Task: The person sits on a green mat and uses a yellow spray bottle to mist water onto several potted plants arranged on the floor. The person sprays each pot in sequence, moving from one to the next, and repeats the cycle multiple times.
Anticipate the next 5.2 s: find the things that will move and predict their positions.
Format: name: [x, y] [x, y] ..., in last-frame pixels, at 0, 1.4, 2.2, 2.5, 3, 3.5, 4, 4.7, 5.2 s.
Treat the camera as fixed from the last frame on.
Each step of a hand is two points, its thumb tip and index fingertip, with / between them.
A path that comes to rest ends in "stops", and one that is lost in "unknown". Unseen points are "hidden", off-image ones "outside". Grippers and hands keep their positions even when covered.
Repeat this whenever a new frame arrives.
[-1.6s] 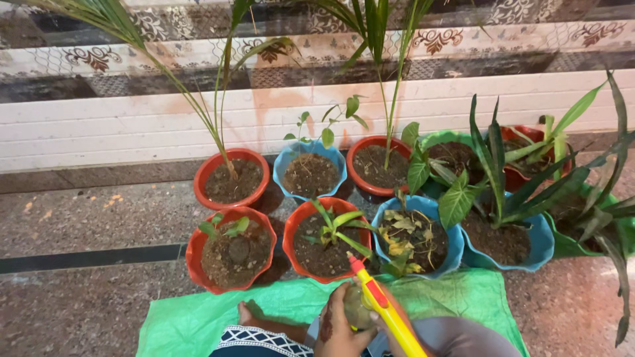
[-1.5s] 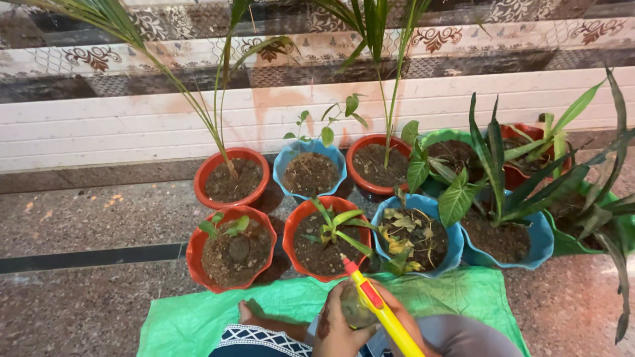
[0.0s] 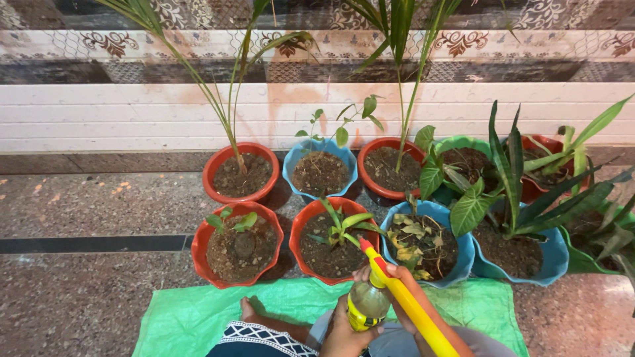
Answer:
yellow spray bottle with red-tipped pump: [373, 297] [375, 286] [289, 274] [290, 274] [296, 241] [286, 235] [288, 238] [351, 233] [355, 242]
left hand: [382, 329]/[359, 292] [386, 322]/[369, 287] [307, 283]/[293, 271] [308, 283]/[294, 269] [314, 277]/[290, 264] [301, 271]/[290, 257] [304, 274]/[295, 259] [358, 270]/[343, 256] [365, 280]/[351, 264]
right hand: [388, 267]/[368, 281] [376, 243]/[362, 261] [265, 222]/[255, 241] [268, 223]/[260, 242] [290, 179]/[275, 193] [276, 176]/[266, 189] [279, 175]/[269, 192] [353, 176]/[339, 182] [359, 186]/[347, 193]

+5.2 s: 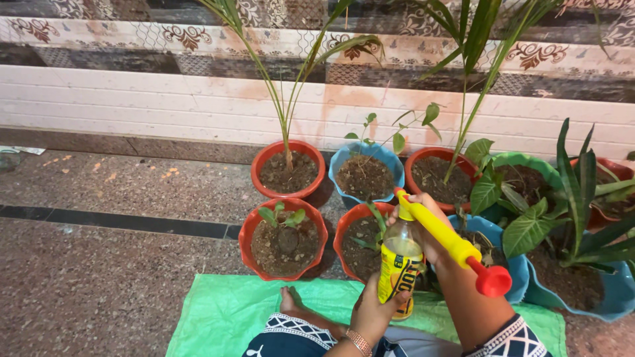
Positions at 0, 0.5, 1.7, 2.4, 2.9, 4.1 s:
yellow spray bottle with red-tipped pump: [403, 253] [471, 259] [487, 287] [562, 301] [559, 302] [634, 330]
left hand: [410, 294]/[393, 275] [453, 319]/[438, 278] [465, 349]/[450, 304] outside/[507, 309] outside/[509, 310] outside/[579, 341]
right hand: [414, 197]/[399, 202] [506, 199]/[481, 202] [525, 234]/[493, 236] [615, 253]/[583, 260] [613, 248]/[572, 249] outside

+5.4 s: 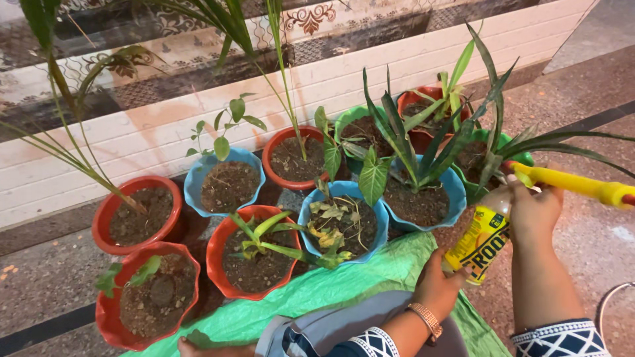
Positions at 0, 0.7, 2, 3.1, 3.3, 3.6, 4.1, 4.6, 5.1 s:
yellow spray bottle with red-tipped pump: [491, 225] [459, 224] [355, 262] [315, 319] [310, 323] [264, 333] [195, 330] [174, 323] [192, 272]
left hand: [470, 271]/[448, 249] [469, 277]/[434, 249] [303, 270]/[310, 266] [231, 280]/[264, 255] [231, 278]/[262, 258] [152, 294]/[188, 266] [102, 309]/[139, 270] [105, 304]/[137, 273] [181, 270]/[203, 268]
right hand: [513, 178]/[540, 167] [455, 179]/[472, 159] [353, 212]/[360, 197] [303, 289]/[307, 265] [295, 293]/[300, 269] [249, 300]/[250, 270] [175, 292]/[178, 265] [155, 282]/[159, 258] [150, 235]/[158, 209]

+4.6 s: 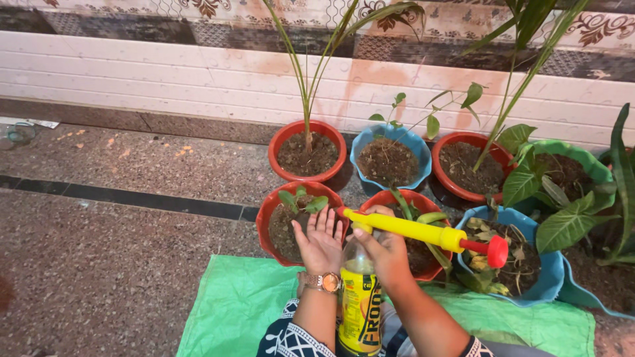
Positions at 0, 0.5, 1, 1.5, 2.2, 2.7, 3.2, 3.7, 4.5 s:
yellow spray bottle with red-tipped pump: [361, 278] [374, 237] [359, 218] [405, 216] [429, 230] [431, 230] [479, 243] [514, 257] [527, 270]
left hand: [291, 222]/[317, 208] [348, 225]/[362, 233] [341, 228]/[355, 226] [378, 240]/[379, 234] [424, 275]/[416, 244] [426, 277]/[419, 247] [452, 290]/[445, 259] [475, 302]/[469, 274] [484, 319]/[477, 282]
right hand: [357, 232]/[367, 212] [381, 190]/[396, 170] [354, 172]/[365, 155] [417, 169]/[439, 148] [436, 183]/[453, 164] [443, 184]/[462, 165] [503, 196]/[525, 178] [547, 215]/[575, 202] [567, 237]/[599, 228]

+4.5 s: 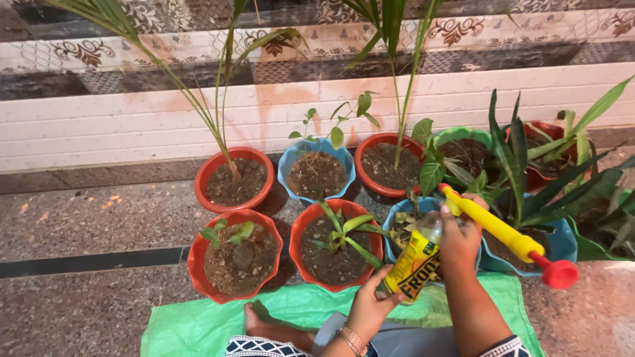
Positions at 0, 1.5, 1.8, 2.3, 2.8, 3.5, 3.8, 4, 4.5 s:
yellow spray bottle with red-tipped pump: [425, 246] [519, 260] [554, 273] [538, 268] [574, 264] [589, 263] [589, 265] [601, 272] [626, 297]
left hand: [403, 299]/[394, 267] [511, 315]/[487, 282] [543, 330]/[507, 289] [531, 325]/[494, 285] [557, 319]/[515, 284] [562, 319]/[527, 283] [558, 317]/[525, 282] [568, 329]/[538, 291] [582, 351]/[551, 306]
right hand: [444, 210]/[464, 197] [540, 218]/[565, 201] [585, 230]/[613, 216] [558, 224]/[578, 211] [604, 218]/[632, 202] [619, 223]/outside [624, 224]/outside [634, 231]/outside outside

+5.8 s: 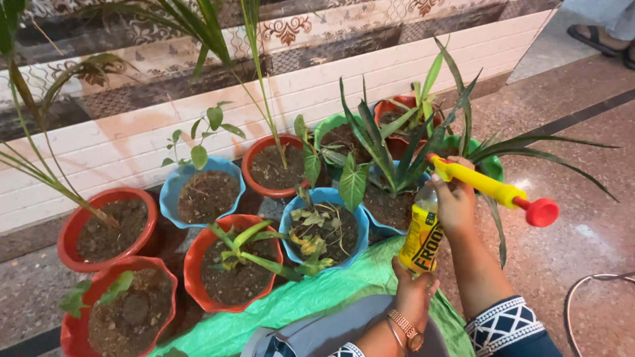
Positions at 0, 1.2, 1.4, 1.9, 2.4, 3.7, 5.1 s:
yellow spray bottle with red-tipped pump: [427, 220] [355, 242] [350, 246] [344, 254] [313, 260] [297, 320] [153, 356]
left hand: [430, 274]/[396, 259] [336, 317]/[328, 291] [332, 316]/[326, 290] [328, 317]/[319, 296] [276, 318]/[281, 308] [242, 283]/[267, 268] [80, 350]/[111, 312]
right hand: [433, 178]/[447, 163] [366, 199]/[378, 186] [358, 206]/[369, 192] [354, 210]/[366, 196] [322, 213]/[334, 200] [286, 278]/[290, 258] [121, 313]/[117, 291]

